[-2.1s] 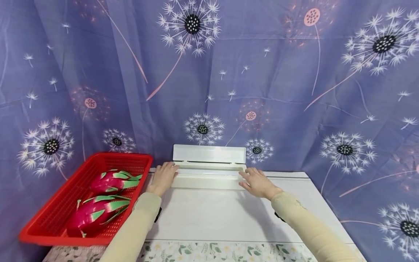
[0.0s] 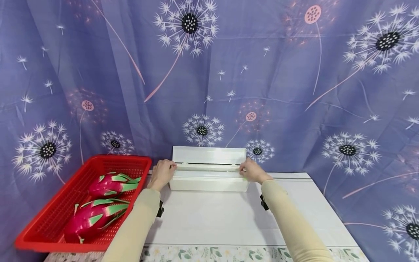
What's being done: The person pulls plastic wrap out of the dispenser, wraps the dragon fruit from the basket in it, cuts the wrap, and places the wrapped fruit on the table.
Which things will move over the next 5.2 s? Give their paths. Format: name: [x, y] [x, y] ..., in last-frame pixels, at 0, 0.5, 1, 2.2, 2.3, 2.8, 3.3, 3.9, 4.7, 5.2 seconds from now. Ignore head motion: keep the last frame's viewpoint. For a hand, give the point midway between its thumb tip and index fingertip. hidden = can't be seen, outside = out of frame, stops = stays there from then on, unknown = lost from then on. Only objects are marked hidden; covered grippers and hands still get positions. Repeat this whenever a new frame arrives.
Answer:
clear plastic wrap sheet: [209, 172] [209, 170] [209, 170] [208, 162] [208, 162] [209, 162] [209, 160] [209, 159] [209, 157] [209, 156]
left hand: [179, 166] [178, 165] [178, 163] [176, 152] [176, 151] [176, 148] [176, 146] [175, 143] [174, 138] [174, 135]
right hand: [242, 173] [242, 170] [243, 166] [246, 157] [247, 156] [250, 153] [251, 150] [252, 148] [254, 144] [256, 141]

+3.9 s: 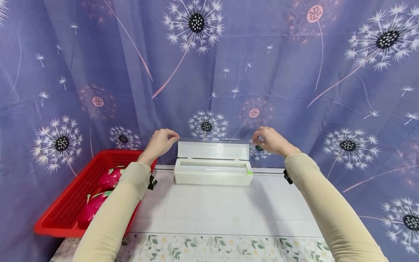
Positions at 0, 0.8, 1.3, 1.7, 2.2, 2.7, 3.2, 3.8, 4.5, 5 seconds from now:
clear plastic wrap sheet: [214, 154] [214, 152] [215, 150] [215, 148] [214, 145] [215, 143] [216, 140] [217, 136] [217, 132] [218, 128]
left hand: [182, 138] [180, 134] [181, 130] [181, 128] [178, 125] [179, 120] [179, 115] [178, 106] [176, 98] [175, 93]
right hand: [256, 143] [257, 140] [259, 137] [260, 133] [258, 129] [259, 124] [264, 118] [266, 111] [270, 102] [271, 97]

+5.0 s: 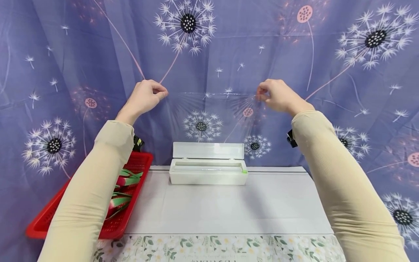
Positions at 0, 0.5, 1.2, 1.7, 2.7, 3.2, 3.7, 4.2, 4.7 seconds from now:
clear plastic wrap sheet: [211, 128] [210, 126] [210, 124] [211, 123] [211, 125] [211, 130] [211, 141] [213, 163] [210, 183]
left hand: [168, 93] [167, 88] [165, 86] [166, 85] [164, 87] [163, 97] [158, 121] [156, 164] [157, 205]
right hand: [263, 97] [262, 93] [262, 90] [262, 89] [264, 94] [268, 103] [273, 126] [279, 167] [271, 203]

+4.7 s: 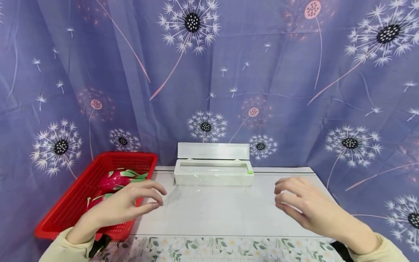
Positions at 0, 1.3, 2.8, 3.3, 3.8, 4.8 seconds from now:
clear plastic wrap sheet: [216, 186] [214, 215] hidden [213, 224] stops
left hand: [162, 207] outside unknown
right hand: [279, 206] outside unknown

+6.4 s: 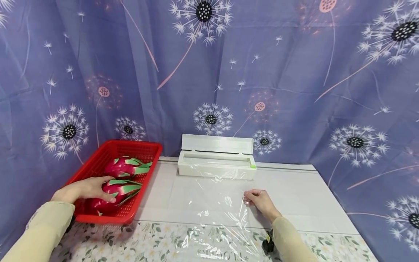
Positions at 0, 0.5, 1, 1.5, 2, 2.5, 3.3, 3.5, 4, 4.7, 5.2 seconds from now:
pink dragon fruit: [110, 196] [110, 196] [110, 195] [111, 193] [117, 174] [122, 169] [175, 176] [186, 180] [205, 191] [214, 201] [213, 200]
left hand: [116, 189] [116, 189] [116, 190] [116, 189] [119, 173] [127, 169] [180, 176] [190, 179] [208, 191] [217, 200] [215, 199]

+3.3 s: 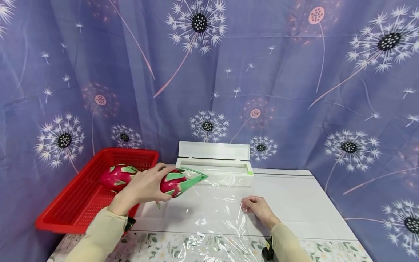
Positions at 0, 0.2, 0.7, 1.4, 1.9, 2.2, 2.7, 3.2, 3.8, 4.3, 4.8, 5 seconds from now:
pink dragon fruit: [172, 183] [182, 186] [202, 198] [211, 207] stops
left hand: [176, 183] [186, 186] [205, 198] [214, 206] [212, 205] [215, 206] [218, 203] [221, 206] [221, 205] [218, 194] [197, 204] [187, 232]
right hand: [244, 201] [244, 201] [244, 202] [244, 201] [244, 201] [244, 201] [244, 201] [245, 201] [245, 201] [245, 200] [248, 207] [249, 230]

